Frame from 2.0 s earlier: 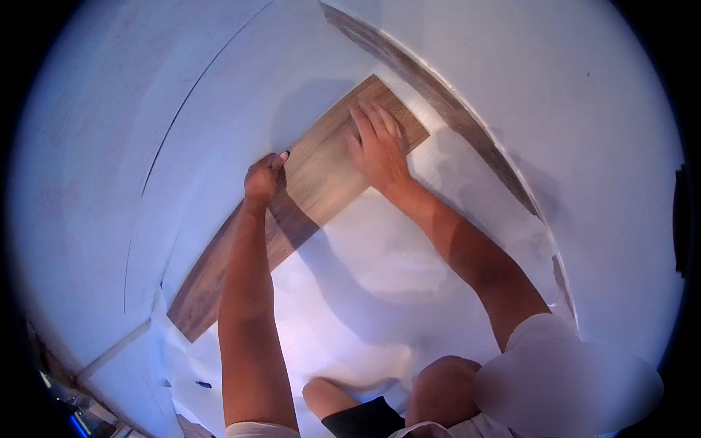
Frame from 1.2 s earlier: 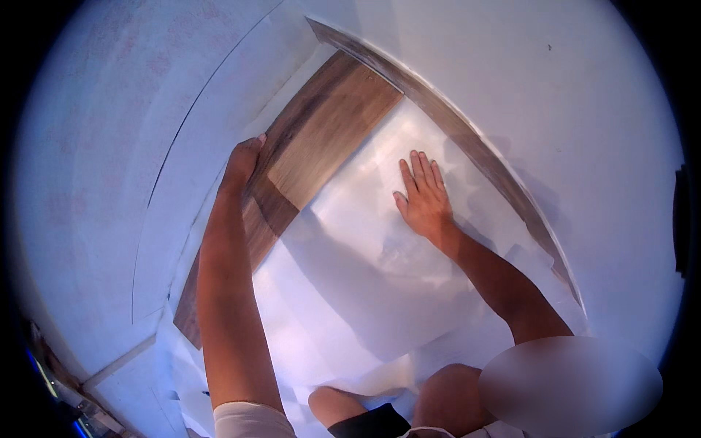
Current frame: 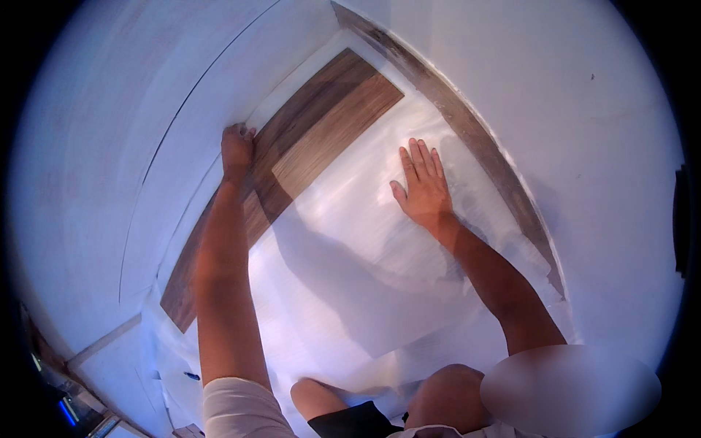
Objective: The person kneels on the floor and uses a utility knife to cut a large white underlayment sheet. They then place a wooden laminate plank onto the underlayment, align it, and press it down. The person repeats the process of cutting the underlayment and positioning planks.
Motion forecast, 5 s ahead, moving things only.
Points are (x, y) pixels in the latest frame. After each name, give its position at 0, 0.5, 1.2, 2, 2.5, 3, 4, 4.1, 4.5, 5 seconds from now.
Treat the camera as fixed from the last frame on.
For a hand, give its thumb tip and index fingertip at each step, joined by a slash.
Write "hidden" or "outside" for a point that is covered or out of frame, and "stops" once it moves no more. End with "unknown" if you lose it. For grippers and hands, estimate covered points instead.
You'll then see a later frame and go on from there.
wooden laminate plank: (272, 175) (293, 164) (301, 149) (298, 151) (302, 155) (299, 147) (254, 174) stops
left hand: (252, 128)/(244, 128) (245, 163)/(234, 161) (242, 165)/(237, 168) (236, 168)/(233, 175) (239, 164)/(234, 170) (237, 170)/(232, 172) (283, 279)/(263, 278) (283, 280)/(263, 278) (286, 271)/(266, 269) (292, 360)/(281, 349)
right hand: (395, 183)/(405, 149) (387, 110)/(394, 93) (373, 98)/(387, 79) (346, 67)/(359, 51) (349, 70)/(364, 52) (389, 112)/(402, 91) (389, 100)/(393, 82) (385, 119)/(389, 99) (392, 295)/(376, 279) (453, 319)/(457, 300)

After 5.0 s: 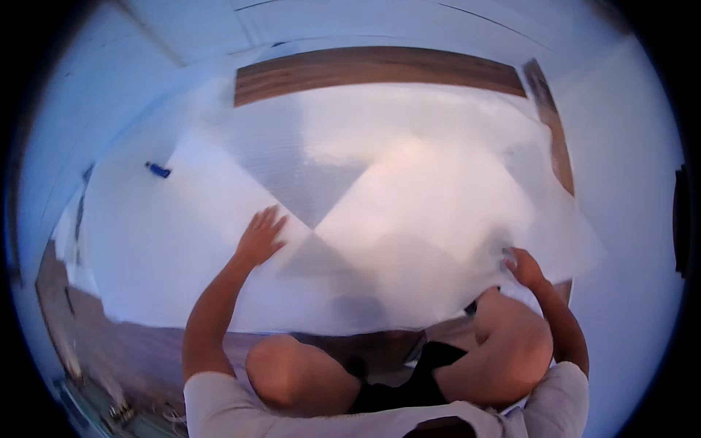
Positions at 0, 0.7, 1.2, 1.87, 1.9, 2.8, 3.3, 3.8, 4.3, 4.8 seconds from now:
wooden laminate plank: (383, 65) (383, 65) (383, 65) (383, 65) (383, 65) (383, 65) (363, 94) (361, 91) (371, 86) (364, 95)
left hand: (282, 240)/(283, 216) (247, 286)/(240, 266) (240, 300)/(231, 286) (189, 274)/(189, 273) (192, 272)/(191, 269) (211, 111)/(206, 100) (212, 104)/(208, 94) (208, 101)/(204, 90) (211, 95)/(206, 84) (207, 100)/(205, 90)
right hand: (504, 264)/(507, 251) (401, 191)/(404, 176) (438, 302)/(449, 296) (398, 233)/(405, 229) (391, 223)/(398, 219) (236, 127)/(237, 125) (229, 117)/(234, 113) (234, 111)/(237, 109) (307, 94)/(314, 81) (311, 107)/(322, 90)

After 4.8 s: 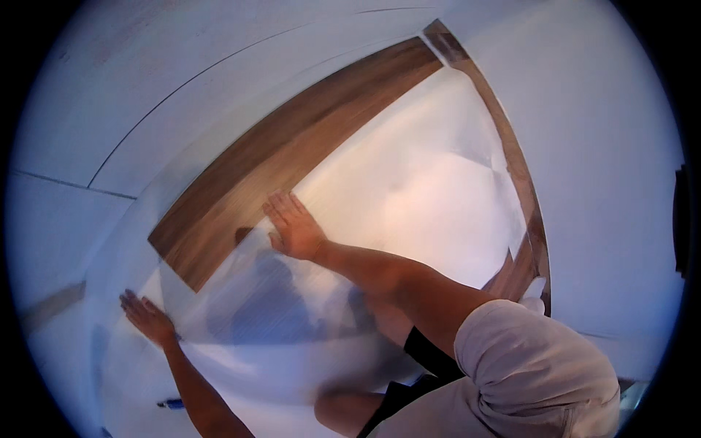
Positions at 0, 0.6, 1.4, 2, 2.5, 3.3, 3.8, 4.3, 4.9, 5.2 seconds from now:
wooden laminate plank: (279, 148) (284, 151) (284, 151) (297, 147) (297, 150) (302, 120) stops
left hand: (142, 296)/(127, 287) (207, 286)/(179, 279) (207, 291)/(180, 282) (204, 291)/(177, 282) (203, 289)/(178, 279) (210, 286)/(181, 280) (203, 289)/(177, 282) (303, 407)/(283, 404) outside outside
right hand: (274, 232)/(270, 202) (277, 235)/(271, 204) (365, 198)/(367, 169) (361, 143)/(372, 120) (355, 128)/(367, 108) (359, 129)/(371, 107) (360, 134)/(367, 111) (445, 241)/(448, 225) (451, 269)/(449, 259) (453, 264)/(452, 253)

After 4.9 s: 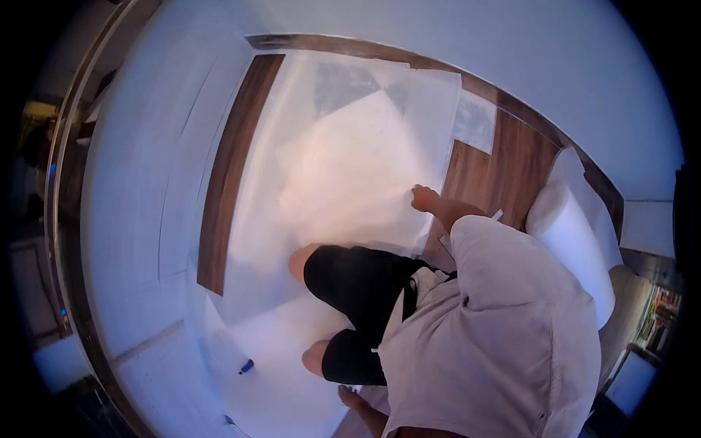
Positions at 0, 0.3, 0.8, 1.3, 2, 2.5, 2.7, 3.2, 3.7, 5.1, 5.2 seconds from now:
left hand: (342, 385)/(338, 384) (332, 392)/(330, 391) (350, 358)/(335, 358) (364, 362)/(356, 365) (401, 401)/(393, 393) (386, 384)/(380, 375) (374, 384)/(369, 376) (346, 410)/(341, 404) outside (339, 419)/(327, 420) (337, 418)/(326, 418)
right hand: (410, 201)/(410, 191) (405, 196)/(403, 185) (346, 218)/(333, 212) (379, 217)/(363, 215) (364, 273)/(352, 279) (376, 263)/(361, 266) (342, 272)/(336, 262) (365, 345)/(364, 339) (361, 378)/(367, 374) (363, 397)/(365, 391) (367, 405)/(371, 402)

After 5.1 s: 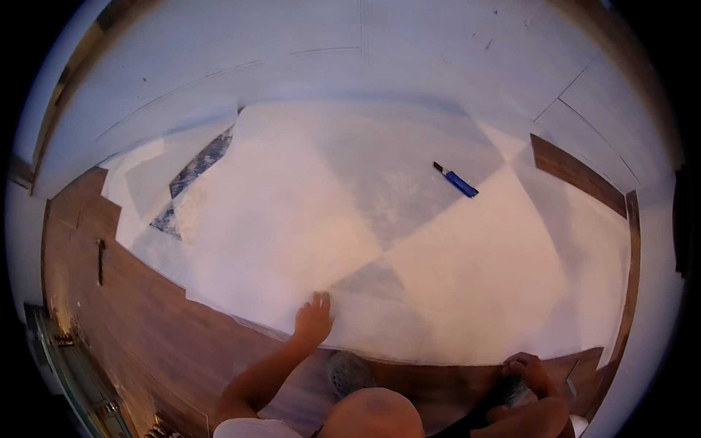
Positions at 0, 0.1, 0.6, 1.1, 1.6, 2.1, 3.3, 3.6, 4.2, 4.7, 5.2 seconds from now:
blue utility knife: (457, 181) (457, 181) (457, 181) (430, 187) (322, 137) (331, 137) (296, 112) (290, 112) (326, 110) (431, 110) (415, 110)
left hand: (333, 316)/(325, 292) (335, 311)/(326, 289) (309, 200)/(303, 185) (303, 212)/(300, 197) (312, 222)/(308, 207) (295, 170)/(289, 160) (282, 120)/(277, 108) (283, 119)/(278, 105) (276, 124)/(270, 109) (269, 125)/(263, 113) (388, 110)/(393, 100)
right hand: (510, 362)/(505, 362) (495, 373)/(489, 376) (462, 217)/(471, 205) (434, 194)/(439, 185) (331, 142)/(329, 128) (337, 141)/(335, 126) (296, 110)/(294, 100) (300, 111)/(299, 106) (341, 112)/(341, 109) (439, 113)/(440, 110) (429, 113)/(430, 109)

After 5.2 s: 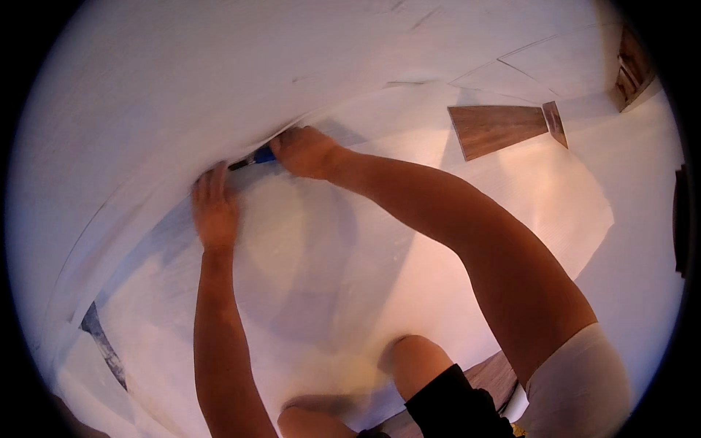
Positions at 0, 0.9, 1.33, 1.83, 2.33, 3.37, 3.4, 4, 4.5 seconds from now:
blue utility knife: (261, 157) (402, 136) (395, 171) (395, 171) (395, 171) (482, 300) (484, 307) (424, 345) outside
white underlayment offcut: hidden hidden hidden (290, 131) (131, 408) outside outside outside outside
left hand: (221, 192)/(219, 170) (199, 197)/(194, 181) (282, 156)/(293, 128) (291, 148)/(293, 140) outside outside outside outside outside
right hand: (285, 152)/(284, 140) (411, 139)/(414, 129) (372, 107)/(374, 90) (374, 106)/(377, 84) (369, 104)/(374, 86) (479, 297)/(481, 294) (482, 302)/(484, 301) (427, 339)/(434, 330) outside/(255, 432)

